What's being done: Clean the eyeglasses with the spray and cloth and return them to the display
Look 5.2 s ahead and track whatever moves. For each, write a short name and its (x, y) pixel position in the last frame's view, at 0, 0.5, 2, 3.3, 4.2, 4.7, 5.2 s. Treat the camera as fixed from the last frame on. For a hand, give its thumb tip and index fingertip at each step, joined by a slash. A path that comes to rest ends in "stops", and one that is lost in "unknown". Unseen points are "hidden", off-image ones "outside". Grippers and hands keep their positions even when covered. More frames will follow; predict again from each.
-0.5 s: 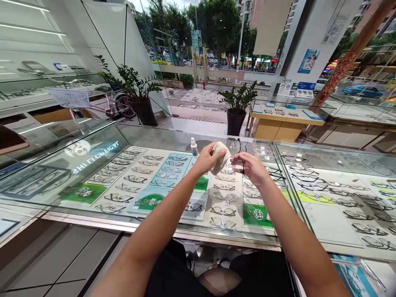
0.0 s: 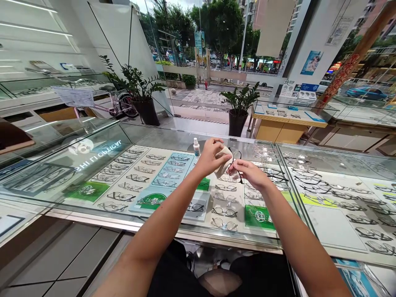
beige cleaning cloth: (224, 162) (228, 156) (230, 151) (230, 151) (229, 152) (228, 152) (221, 158)
left hand: (231, 155)/(223, 154) (231, 152)/(230, 152) (234, 154)/(232, 155) (235, 158)/(234, 153) (235, 157)/(234, 157) (234, 156)/(233, 156) (221, 147)/(225, 156)

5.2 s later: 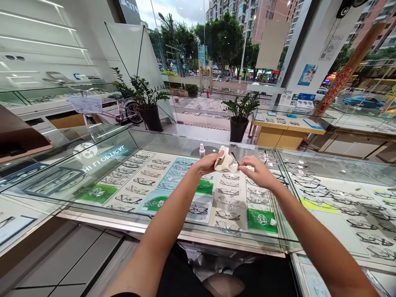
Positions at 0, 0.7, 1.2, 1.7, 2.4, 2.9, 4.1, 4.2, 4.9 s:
thin dark-framed eyeglasses: (234, 166) (233, 179) (238, 179) (245, 168) (241, 160) (241, 162) stops
beige cleaning cloth: (226, 162) (230, 176) (234, 175) (236, 171) (232, 158) (236, 164) stops
left hand: (226, 152)/(229, 160) (236, 183)/(232, 182) (238, 184)/(236, 183) (236, 164)/(235, 171) (232, 156)/(232, 157) (235, 158)/(237, 164) (242, 163)/(243, 165) stops
right hand: (239, 167)/(239, 172) (243, 176)/(244, 181) (246, 178)/(247, 181) (252, 172)/(252, 176) (245, 153)/(242, 154) (243, 157)/(241, 158) stops

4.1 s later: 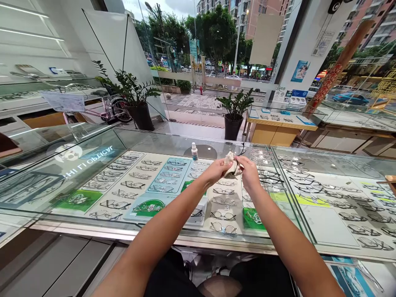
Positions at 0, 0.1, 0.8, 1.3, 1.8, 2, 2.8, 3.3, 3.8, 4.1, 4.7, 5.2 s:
thin dark-framed eyeglasses: (237, 164) (237, 164) (238, 164) (236, 164) (237, 159) (238, 150) (222, 188) (219, 189) (224, 187) (222, 182) (240, 150) (242, 157)
beige cleaning cloth: (231, 165) (232, 164) (232, 164) (232, 164) (224, 157) (219, 161) (227, 178) (228, 180) (230, 178) (230, 169) (217, 159) hidden
left hand: (236, 163)/(237, 164) (237, 163)/(237, 164) (237, 166)/(238, 164) (236, 166)/(239, 164) (224, 149)/(230, 157) (221, 149)/(224, 157) (232, 184)/(231, 181) (231, 187)/(230, 182) (235, 183)/(232, 180) (238, 171)/(232, 176) (219, 164)/(218, 164) (238, 170)/(231, 146)
right hand: (237, 158)/(236, 158) (237, 158)/(236, 160) (236, 158)/(236, 159) (238, 157)/(238, 158) (242, 152)/(241, 153) (240, 155)/(238, 156) (230, 189)/(230, 189) (229, 193)/(228, 192) (230, 192)/(229, 192) (229, 186)/(228, 187) (250, 155)/(246, 154) (251, 153)/(249, 157)

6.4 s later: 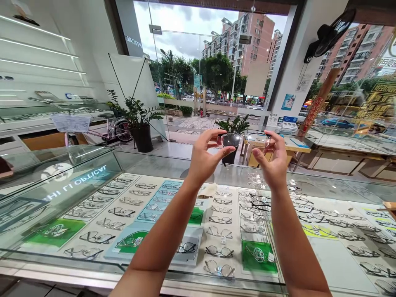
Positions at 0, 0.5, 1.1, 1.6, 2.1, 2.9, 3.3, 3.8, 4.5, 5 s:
left hand: (234, 150)/(227, 134) (232, 150)/(224, 135) (232, 149)/(219, 134) (233, 150)/(219, 136) stops
right hand: (254, 148)/(264, 131) (249, 150)/(255, 136) (248, 151)/(253, 138) (249, 150)/(258, 136) (248, 150)/(259, 139) (247, 151)/(258, 139) (247, 151)/(259, 138) (246, 151)/(255, 139) (245, 151)/(253, 140) (247, 150)/(258, 138)

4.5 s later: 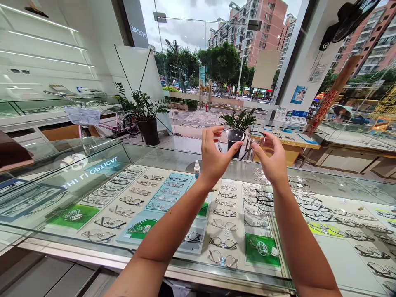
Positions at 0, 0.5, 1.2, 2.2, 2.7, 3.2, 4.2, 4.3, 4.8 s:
right hand: (253, 145)/(262, 133) (256, 144)/(268, 131) (254, 144)/(263, 132) (255, 144)/(265, 131) (252, 145)/(262, 134) (253, 144)/(266, 132) (278, 136)/(271, 133) stops

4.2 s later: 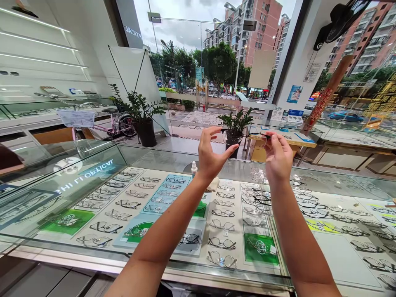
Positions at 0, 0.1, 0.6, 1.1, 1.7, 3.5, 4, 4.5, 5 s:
thin dark-framed eyeglasses: (244, 139) (244, 139) (245, 139) (247, 151) (248, 152) (240, 151) (282, 180) (269, 178) (273, 178)
left hand: (237, 146)/(223, 129) (238, 146)/(223, 129) (237, 147)/(224, 130) (240, 157)/(240, 140) (242, 158)/(240, 141) (240, 158)/(236, 161) (277, 183)/(273, 185) (263, 179)/(263, 179) (266, 183)/(267, 182)
right hand: (273, 136)/(266, 133) (273, 135)/(266, 133) (271, 136)/(267, 132) (251, 153)/(250, 153) (251, 157)/(249, 158) (238, 172)/(228, 176) unknown

